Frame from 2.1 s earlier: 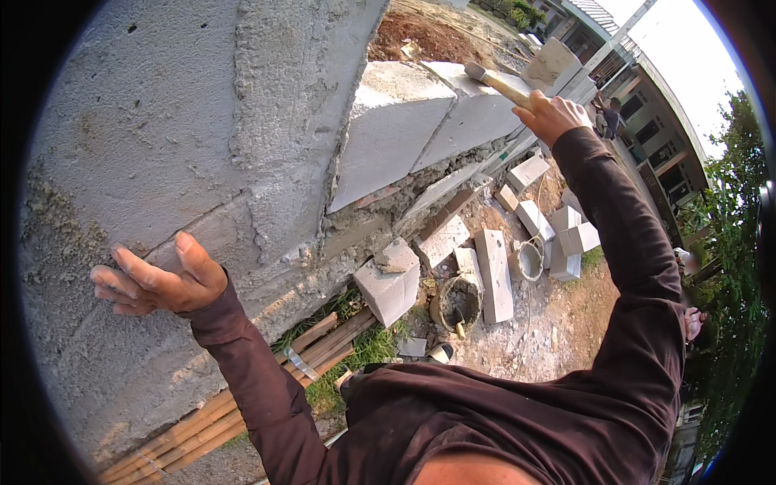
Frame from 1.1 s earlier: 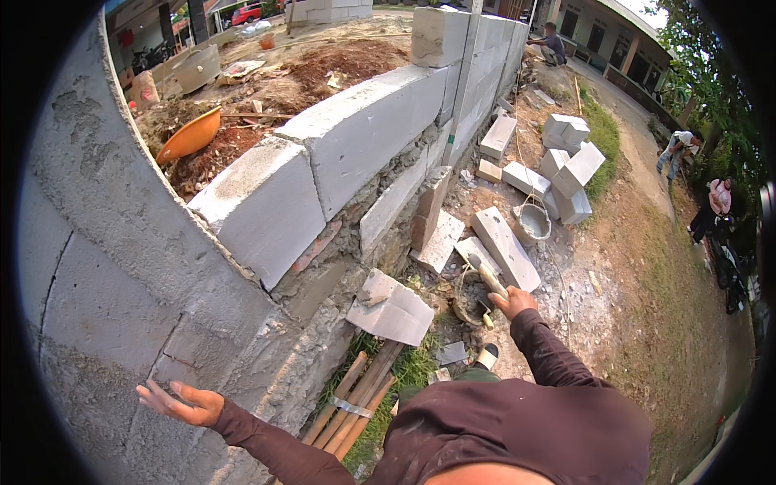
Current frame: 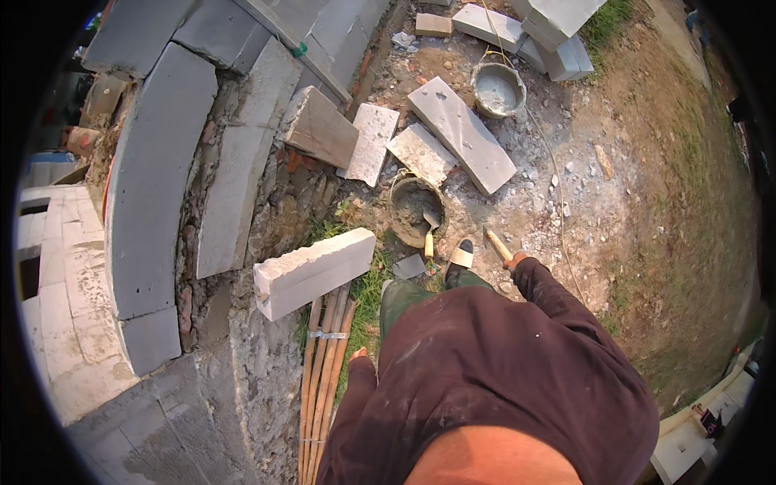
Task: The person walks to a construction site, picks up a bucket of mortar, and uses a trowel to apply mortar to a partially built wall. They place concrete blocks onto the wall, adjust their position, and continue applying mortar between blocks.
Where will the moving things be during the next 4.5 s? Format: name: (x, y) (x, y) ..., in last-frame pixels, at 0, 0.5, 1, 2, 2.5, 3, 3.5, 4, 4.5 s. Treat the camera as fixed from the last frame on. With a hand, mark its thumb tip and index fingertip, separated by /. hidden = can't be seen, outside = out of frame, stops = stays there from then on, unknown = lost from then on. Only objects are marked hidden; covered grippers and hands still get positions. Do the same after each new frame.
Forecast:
wooden-handled hammer: (498, 246) (537, 261) (532, 200) (525, 164) (525, 164) (525, 164) (525, 164) hidden hidden
left hand: (365, 344)/(363, 350) (361, 292)/(360, 291) (385, 340)/(381, 348) (461, 185)/(467, 192) (492, 211)/(490, 218) (447, 351)/(446, 364) (444, 351)/(445, 356) (274, 294)/(267, 311) (278, 330)/(287, 342)
right hand: (504, 266)/(515, 265) (533, 271)/(546, 272) (535, 205)/(544, 208) (508, 161)/(509, 173) (533, 185)/(537, 191) (537, 159)/(542, 162) (457, 110)/(460, 112) (312, 249)/(300, 229) (309, 282)/(283, 276)

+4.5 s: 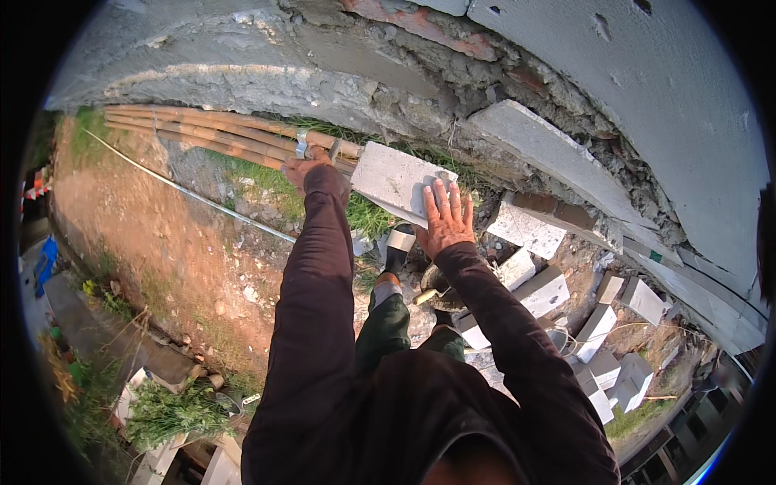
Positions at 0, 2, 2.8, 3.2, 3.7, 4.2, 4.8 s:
long white concrete block with chipped edge: (400, 184) (498, 269) (486, 302) (686, 251) hidden hidden outside
left hand: (325, 139)/(302, 146) (391, 210)/(397, 211) (258, 318)/(271, 281) unknown
right hand: (419, 228)/(430, 188) (532, 306)/(561, 266) (641, 397)/(651, 345) unknown

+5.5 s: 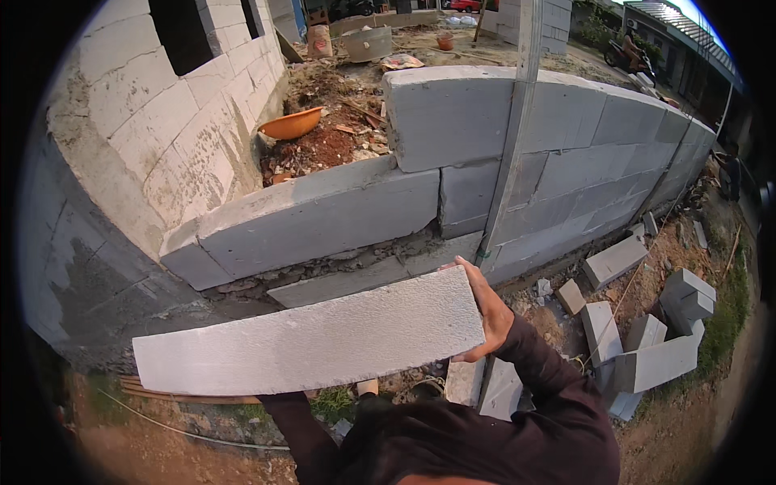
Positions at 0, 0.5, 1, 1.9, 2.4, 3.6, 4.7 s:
long white concrete block with chipped edge: (321, 339) (356, 401) (334, 389) (541, 337) (571, 282) (219, 203) (277, 181)
left hand: (213, 359)/(226, 333) (327, 383)/(339, 368) (350, 383)/(364, 374) (401, 372)/(401, 371) (389, 372)/(412, 369) (69, 302)/(88, 258) (110, 196)/(138, 184)
right hand: (455, 361)/(463, 257) (524, 423)/(496, 359) (344, 354)/(366, 351) (524, 363)/(505, 359) (567, 314)/(549, 304) (324, 196)/(303, 185) (321, 205)/(360, 192)

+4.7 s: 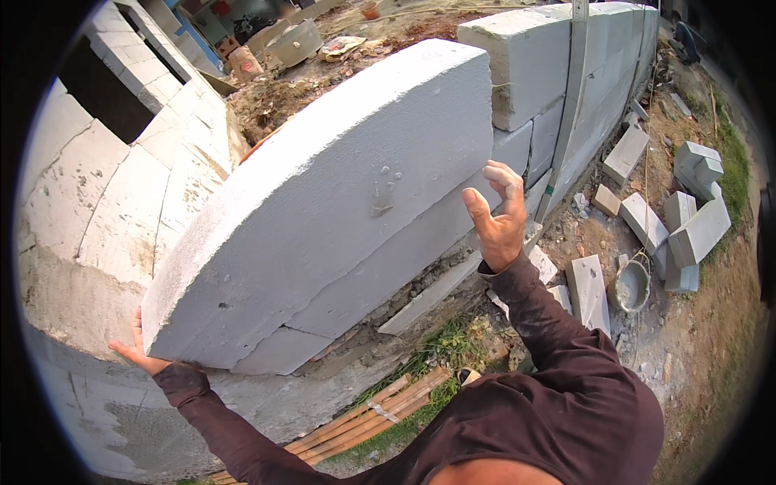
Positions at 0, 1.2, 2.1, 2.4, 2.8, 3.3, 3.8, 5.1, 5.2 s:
long white concrete block with chipped edge: (321, 206) (339, 180) (329, 191) (318, 203) (335, 203) (352, 207) (337, 186) (328, 181) (328, 181)
left hand: (113, 345)/(139, 305) (141, 340)/(154, 309) (182, 337)/(181, 311) (166, 339)/(182, 313) (189, 343)/(186, 317) (192, 349)/(202, 324) (194, 331)/(194, 323) (516, 410)/(504, 411) (502, 420)/(492, 424)
right hand: (454, 202)/(477, 170) (462, 132)/(493, 108) (481, 30)/(484, 19) (488, 28)/(491, 20) (492, 33)/(491, 22) (505, 28)/(503, 23) (571, 112)/(565, 107) (593, 379)/(595, 381) (591, 382)/(594, 383)

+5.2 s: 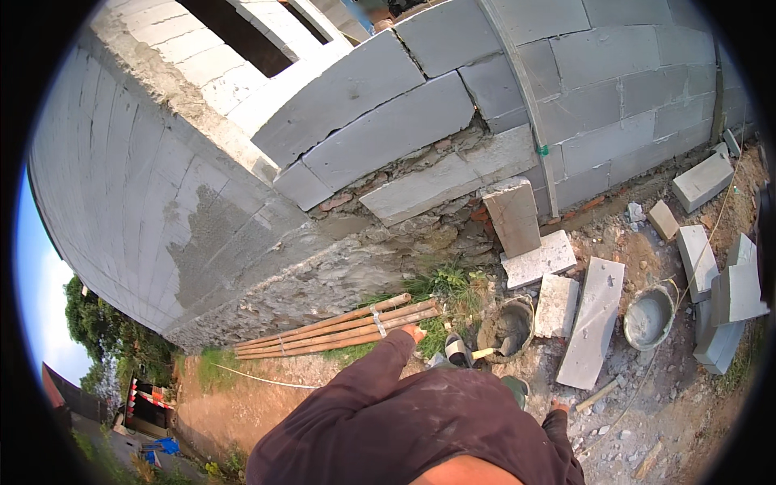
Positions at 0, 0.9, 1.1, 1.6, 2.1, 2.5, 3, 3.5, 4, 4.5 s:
long white concrete block with chipped edge: (339, 97) (339, 97) (339, 97) (342, 102) (369, 115) (371, 119) (373, 123) (346, 170) (449, 350) (516, 314)
left hand: (422, 334)/(417, 337) (360, 308)/(361, 310) (316, 250)/(316, 250) (255, 161)/(267, 156) (260, 156)/(270, 154) (263, 158)/(272, 156) (263, 163)/(271, 160) (218, 206)/(221, 202) (365, 279)/(377, 288) (427, 308)/(442, 311)
right hand: (552, 399)/(557, 407) (561, 382)/(566, 385) (572, 307)/(572, 314) (427, 53)/(443, 51) (408, 32)/(428, 32) (402, 30)/(427, 33) (406, 25)/(432, 29) (469, 108)/(470, 99) (587, 354)/(583, 361) (461, 246)/(490, 207)

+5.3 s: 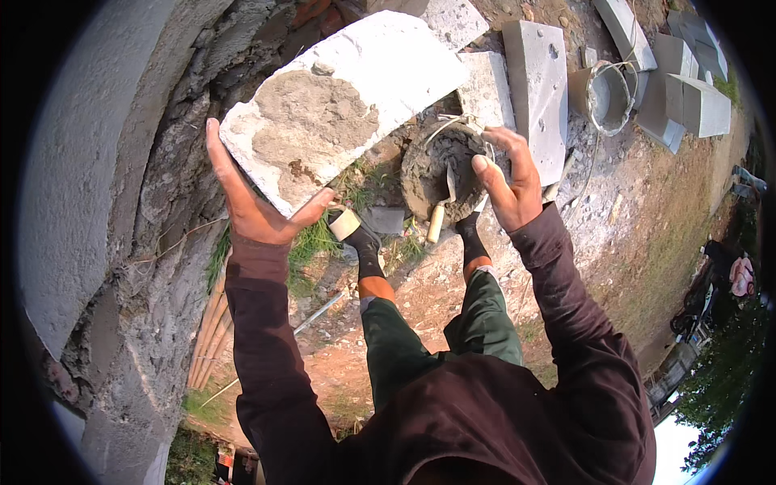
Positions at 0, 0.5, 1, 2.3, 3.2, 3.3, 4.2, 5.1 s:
long white concrete block with chipped edge: (339, 109) (347, 92) (405, 54) (434, 93) (245, 176) stops
masonry trowel with yellowish handle: (443, 209) (448, 195) (442, 153) (541, 73) (572, 88) (675, 45) hidden hidden
left hand: (331, 195)/(214, 120) (352, 158)/(225, 77) (392, 113)/(295, 42) (417, 164)/(333, 88) (248, 227)/(173, 230) (247, 230)/(174, 232) (252, 223)/(192, 213) (251, 229)/(191, 215)
right hand: (465, 171)/(481, 139) (431, 222)/(439, 222) (507, 234)/(523, 205) (545, 147)/(561, 155) (527, 297)/(553, 246) (585, 320)/(614, 240) unknown

